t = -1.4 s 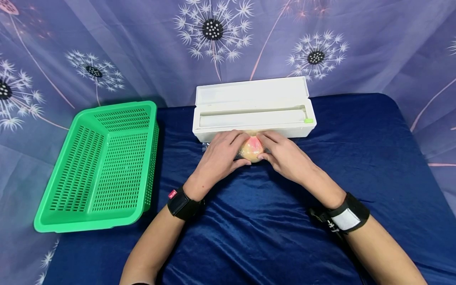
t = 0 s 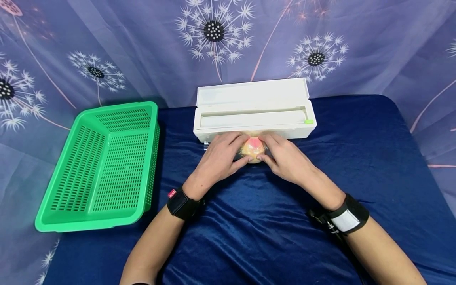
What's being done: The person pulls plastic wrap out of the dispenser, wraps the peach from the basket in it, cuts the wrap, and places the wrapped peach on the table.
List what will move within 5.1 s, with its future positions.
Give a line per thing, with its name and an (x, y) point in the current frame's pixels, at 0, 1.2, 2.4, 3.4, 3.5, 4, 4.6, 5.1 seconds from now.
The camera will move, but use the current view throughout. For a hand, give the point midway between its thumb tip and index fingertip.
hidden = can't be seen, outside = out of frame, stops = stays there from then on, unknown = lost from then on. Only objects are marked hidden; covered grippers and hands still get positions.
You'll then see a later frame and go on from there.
left hand: (252, 147) (210, 131) stops
right hand: (261, 147) (261, 146) (306, 124) (305, 123) (305, 123) (306, 122) (305, 123) (301, 123)

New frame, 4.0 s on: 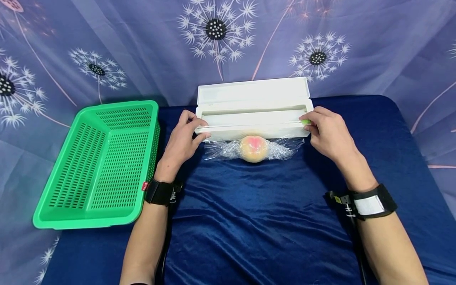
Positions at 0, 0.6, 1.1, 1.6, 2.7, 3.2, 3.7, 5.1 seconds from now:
green slide cutter: (306, 122) (304, 122) (303, 122) (301, 122) (297, 122) (293, 121) (290, 122) (283, 122)
right hand: (307, 122) (306, 123) (303, 122) (302, 122) (301, 124) (299, 123) (297, 123) (294, 124)

